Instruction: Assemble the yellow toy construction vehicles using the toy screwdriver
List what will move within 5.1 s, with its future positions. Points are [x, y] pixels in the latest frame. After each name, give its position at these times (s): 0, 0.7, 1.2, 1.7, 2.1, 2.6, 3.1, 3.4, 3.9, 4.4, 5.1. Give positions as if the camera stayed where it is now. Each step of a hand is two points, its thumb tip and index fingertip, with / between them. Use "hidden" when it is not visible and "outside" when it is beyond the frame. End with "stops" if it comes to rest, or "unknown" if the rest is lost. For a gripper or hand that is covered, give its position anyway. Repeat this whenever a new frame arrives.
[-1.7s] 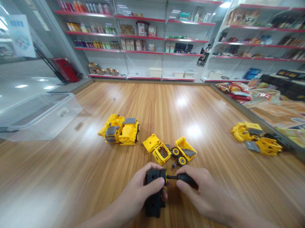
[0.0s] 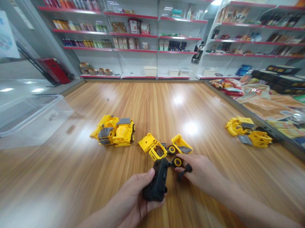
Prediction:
black toy truck chassis: [157, 181] [156, 178] [155, 180] [152, 179] [151, 177] [151, 178] [152, 179] [151, 177] stops
black toy screwdriver: [186, 170] [189, 175] [186, 193] [187, 185] [185, 178] [182, 181] [185, 179] [182, 185] stops
black wheel with yellow hub: [178, 161] [171, 172] [169, 180] [166, 182] [166, 183] [166, 186] [165, 188] [164, 185] stops
left hand: [157, 170]/[159, 178] [158, 175]/[161, 169] [164, 183]/[163, 170] [165, 183]/[162, 174] [166, 184]/[161, 170] [167, 186]/[161, 174] [165, 181]/[160, 176] [164, 182]/[157, 171] [165, 194]/[160, 175] [165, 194]/[160, 176] [164, 190]/[160, 172]
right hand: [179, 168]/[175, 158] [176, 179]/[167, 167] [174, 191]/[162, 167] [173, 195]/[168, 166] [178, 180]/[179, 183] [179, 183]/[174, 183] [178, 185]/[173, 184] [174, 187]/[175, 191] [175, 189]/[177, 193] [177, 190]/[175, 190] [179, 189]/[176, 188]

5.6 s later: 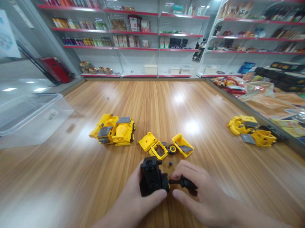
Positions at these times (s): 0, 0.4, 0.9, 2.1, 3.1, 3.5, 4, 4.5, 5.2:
black toy truck chassis: [152, 175] [153, 179] [155, 177] [153, 173] [156, 177] [156, 177] [153, 175] [161, 183] [161, 182]
black toy screwdriver: [184, 183] [185, 190] [183, 187] [184, 184] [186, 188] [186, 187] [185, 166] [185, 164] [196, 166]
black wheel with yellow hub: [165, 182] [166, 185] [166, 186] [166, 184] [167, 187] [168, 187] [167, 185] [172, 192] [156, 200]
black wheel with yellow hub: [173, 149] [173, 149] [173, 149] [173, 149] [173, 149] [173, 149] [173, 149] [177, 159] [180, 156]
left hand: [165, 188]/[160, 171] [166, 194]/[161, 173] [166, 191]/[162, 172] [164, 182]/[159, 177] [166, 189]/[162, 174] [166, 190]/[162, 174] [166, 184]/[165, 174] [157, 179]/[168, 176] [152, 169]/[165, 177]
right hand: [178, 189]/[176, 186] [178, 189]/[181, 199] [178, 189]/[176, 194] [178, 186]/[174, 187] [177, 189]/[177, 195] [178, 187]/[180, 195] [183, 165]/[173, 153] [182, 165]/[177, 160] [184, 164]/[182, 156]

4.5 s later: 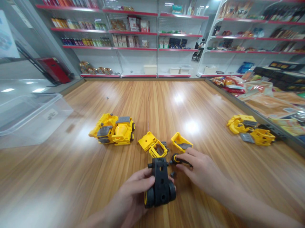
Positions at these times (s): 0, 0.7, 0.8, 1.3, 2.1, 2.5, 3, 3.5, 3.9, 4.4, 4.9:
black toy truck chassis: [161, 182] [161, 181] [162, 181] [163, 185] [166, 178] [162, 185] [153, 199] [155, 201] stops
black toy screwdriver: [185, 163] [195, 164] [197, 168] [192, 175] [191, 169] [190, 176] [182, 183] [186, 186] [185, 184] [184, 187] [183, 186]
black wheel with yellow hub: [172, 191] [156, 198] [155, 200] hidden hidden [150, 201] hidden hidden hidden hidden hidden
black wheel with yellow hub: [176, 158] [179, 154] [179, 158] [173, 167] [173, 161] [171, 168] [161, 177] [164, 182] [165, 181] [165, 183] [165, 185]
left hand: [156, 177]/[168, 175] [152, 168]/[164, 176] [152, 167]/[164, 177] [161, 177]/[161, 191] [166, 193]/[169, 187] [157, 177]/[150, 166] [166, 185]/[168, 172] [169, 191]/[170, 178] [165, 188]/[168, 173] [165, 192]/[168, 177] [165, 194]/[169, 180]
right hand: [181, 164]/[176, 159] [183, 163]/[181, 155] [184, 169]/[181, 159] [179, 175]/[175, 167] [178, 169]/[175, 164] [178, 178]/[176, 174] [180, 187]/[166, 176] [177, 185]/[168, 181] [176, 183]/[173, 186] [176, 187]/[179, 195] [177, 191]/[173, 189]

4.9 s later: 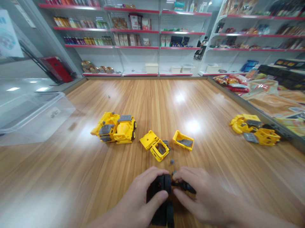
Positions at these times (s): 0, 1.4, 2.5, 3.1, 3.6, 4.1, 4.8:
black toy truck chassis: [159, 199] [162, 196] [146, 185] [145, 189] [146, 195] [149, 189] [150, 179]
black toy screwdriver: [185, 186] [186, 183] hidden [202, 150] hidden hidden [187, 164]
black wheel with yellow hub: [167, 184] [158, 178] [136, 170] [142, 173] [143, 178] [141, 174] [139, 169]
black wheel with yellow hub: hidden hidden [157, 149] [157, 149] [164, 168] [167, 178] [176, 157]
yellow toy truck cab: [160, 150] [160, 150] [165, 150] [183, 138] stops
left hand: [167, 193]/[171, 179] [164, 181]/[166, 168] [147, 156]/[153, 158] [154, 159]/[158, 154] [157, 165]/[162, 162] [154, 160]/[156, 166] [144, 153]/[157, 159]
right hand: [179, 190]/[175, 189] [180, 185]/[175, 183] [175, 156]/[171, 155] [194, 147]/[189, 137] [174, 173]/[171, 174] [173, 187]/[168, 177] [180, 163]/[173, 156]

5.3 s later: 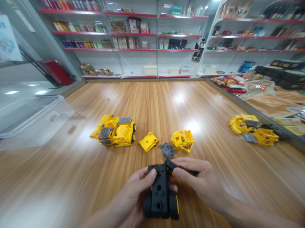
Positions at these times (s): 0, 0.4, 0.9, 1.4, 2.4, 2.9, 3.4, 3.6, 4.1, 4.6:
black toy truck chassis: [160, 191] [159, 188] [155, 196] [149, 197] [154, 195] stops
black toy screwdriver: [191, 172] [191, 173] [190, 183] [181, 186] stops
black wheel with yellow hub: [174, 205] [173, 200] [168, 211] [162, 211] [165, 210] stops
black wheel with yellow hub: [151, 172] [149, 170] [146, 175] [146, 176] [145, 179] stops
black wheel with yellow hub: [170, 166] [170, 166] [170, 175] [162, 177] [165, 179] stops
left hand: [158, 169]/[167, 170] [158, 168]/[165, 167] [159, 171]/[162, 170] [161, 174]/[161, 171] [168, 184]/[159, 177] [166, 186]/[158, 178] stops
right hand: [175, 171]/[169, 165] [176, 173]/[171, 167] [173, 186]/[180, 184] [170, 198]/[167, 180] [176, 185]/[174, 189] [176, 185]/[176, 189] [178, 189]/[174, 186] [176, 186]/[179, 193] [176, 189]/[177, 193] [178, 186]/[173, 187]

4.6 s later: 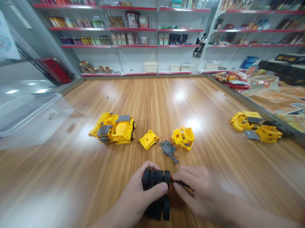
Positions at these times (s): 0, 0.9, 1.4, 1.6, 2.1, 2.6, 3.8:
black toy truck chassis: [156, 194] [157, 195] [157, 193] [156, 192] [160, 185] [159, 186] [161, 207]
black toy screwdriver: [183, 184] [186, 183] [186, 179] [186, 179] [188, 168] [193, 143] [173, 151]
black wheel with yellow hub: [166, 208] [167, 211] [170, 207] [169, 206] [171, 196] [169, 196] [171, 206]
black wheel with yellow hub: [146, 178] [148, 179] [149, 174] [150, 173] [150, 170] [150, 171] [148, 180]
black wheel with yellow hub: [167, 178] [168, 179] [168, 176] [169, 177] [167, 168] [167, 168] [167, 175]
yellow toy truck cab: [183, 138] [183, 138] [183, 138] [183, 138] [183, 138] [182, 138] [145, 150]
left hand: [167, 184]/[159, 178] [168, 187]/[161, 177] [162, 174]/[162, 172] [160, 172]/[162, 168] [160, 172]/[156, 161] [160, 174]/[157, 161] [141, 154]/[145, 155]
right hand: [178, 184]/[174, 185] [177, 183]/[177, 188] [176, 179]/[177, 185] [176, 178]/[178, 185] [180, 168]/[182, 175] [185, 140]/[186, 135] [170, 153]/[169, 150]

